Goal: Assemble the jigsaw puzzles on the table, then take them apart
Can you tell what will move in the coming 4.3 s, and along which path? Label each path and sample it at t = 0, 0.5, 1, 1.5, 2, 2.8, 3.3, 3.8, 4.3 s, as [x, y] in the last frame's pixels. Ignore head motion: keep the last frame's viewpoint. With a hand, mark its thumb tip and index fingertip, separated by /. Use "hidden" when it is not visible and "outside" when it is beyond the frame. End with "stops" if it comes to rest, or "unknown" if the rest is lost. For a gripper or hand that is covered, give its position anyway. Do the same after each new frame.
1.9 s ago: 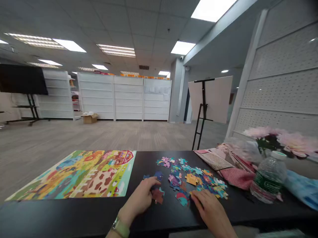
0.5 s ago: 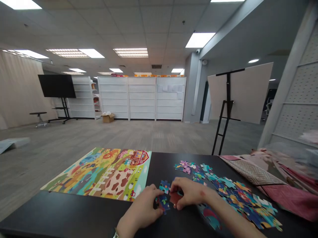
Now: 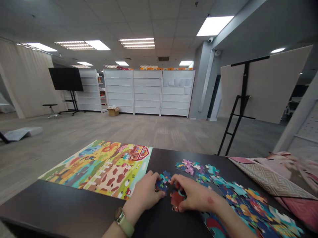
brown puzzle piece: [176, 200] [170, 201] [164, 202] [164, 205] [167, 207] [168, 203] [170, 197] stops
left hand: [163, 194]/[161, 184] [156, 192]/[162, 186] [155, 196]/[163, 191] [153, 195]/[165, 191] [154, 197]/[164, 193] [153, 197]/[158, 194] [153, 198]/[158, 196] [153, 198]/[159, 195] [153, 195]/[162, 193]
right hand: [180, 213]/[171, 187] [170, 215]/[168, 195] [163, 210]/[167, 203] [169, 217]/[169, 198] [169, 222]/[176, 204] [171, 220]/[169, 201] [174, 207]/[169, 195] [171, 207]/[167, 199] [167, 212]/[166, 199]

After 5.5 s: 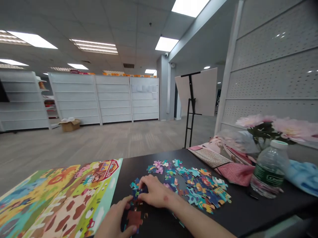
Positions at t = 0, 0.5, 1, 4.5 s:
brown puzzle piece: [134, 218] [143, 216] [155, 204] [126, 221]
brown puzzle piece with light blue edge: hidden [181, 189] [183, 192] outside
left hand: [128, 228]/[133, 200] [139, 226]/[145, 208] [155, 218]/[159, 199] outside/[123, 214]
right hand: [138, 202]/[139, 192] [180, 190]/[177, 191] [187, 188]/[185, 191] [147, 210]/[137, 209]

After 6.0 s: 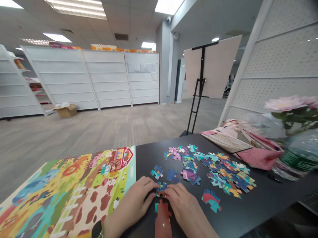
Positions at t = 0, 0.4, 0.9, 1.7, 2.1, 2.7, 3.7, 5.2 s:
brown puzzle piece: [162, 212] [162, 209] [163, 209] [158, 202] [158, 205] [159, 206] [157, 198] [157, 203]
navy puzzle piece with green specks: [161, 189] [161, 192] [162, 192] [158, 187] [159, 188] [158, 189] [154, 181] [154, 184]
brown puzzle piece with light blue edge: [163, 230] [163, 230] [163, 230] [162, 219] [163, 224] [162, 226] [159, 219] [159, 225]
teal puzzle piece with yellow leaves: hidden hidden [232, 190] [233, 191] [236, 203] [235, 201] hidden [177, 208]
left hand: [153, 194]/[162, 191] [152, 200]/[162, 201] [151, 202]/[165, 203] [153, 216]/[164, 198] [154, 216]/[163, 199] [153, 218]/[163, 200] [154, 207]/[158, 192] [155, 212]/[160, 197]
right hand: [171, 199]/[162, 197] [174, 201]/[160, 201] [174, 204]/[162, 204] [240, 194]/[233, 188] [243, 212]/[241, 203] [239, 206]/[235, 195] unknown

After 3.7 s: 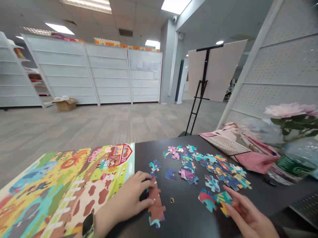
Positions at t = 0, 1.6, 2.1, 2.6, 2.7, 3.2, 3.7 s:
teal puzzle piece with yellow leaves: hidden [174, 205] [171, 208] [169, 210] stops

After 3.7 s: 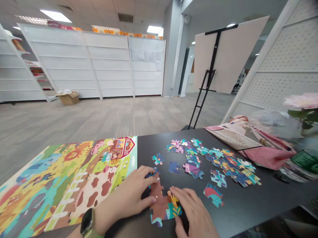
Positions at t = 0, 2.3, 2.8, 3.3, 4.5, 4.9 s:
brown puzzle piece: [156, 191] [157, 189] [157, 188] [157, 188] [154, 195] [155, 203]
navy puzzle piece with green specks: [154, 173] [155, 173] [155, 173] [155, 173] [152, 173] [154, 180]
brown puzzle piece with light blue edge: [158, 213] hidden hidden hidden [156, 223] [156, 223]
teal puzzle piece with yellow leaves: [173, 205] [196, 192] stops
orange and teal puzzle piece: [227, 153] [227, 153] [227, 153] [227, 153] [230, 149] [170, 192]
navy puzzle piece with red figure: hidden [233, 169] [240, 168] [228, 169] [211, 191] [211, 191]
left hand: [154, 200]/[161, 184] [159, 198]/[158, 200] unknown
right hand: [183, 219]/[169, 190] [231, 168]/[229, 160] [242, 178]/[239, 161] [230, 179]/[228, 163] [228, 150]/[226, 147] [168, 194]/[167, 188]

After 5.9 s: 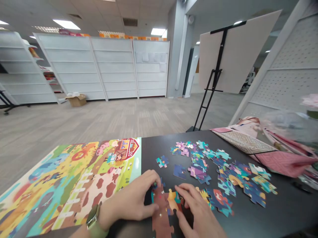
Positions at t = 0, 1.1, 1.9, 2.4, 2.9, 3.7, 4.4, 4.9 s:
orange and teal puzzle piece: [173, 200] hidden [177, 226] [179, 223] stops
left hand: [151, 208]/[160, 192] [155, 220]/[161, 206] [155, 220]/[161, 207] [154, 219]/[161, 206] [154, 218]/[161, 205] [154, 221]/[162, 204] stops

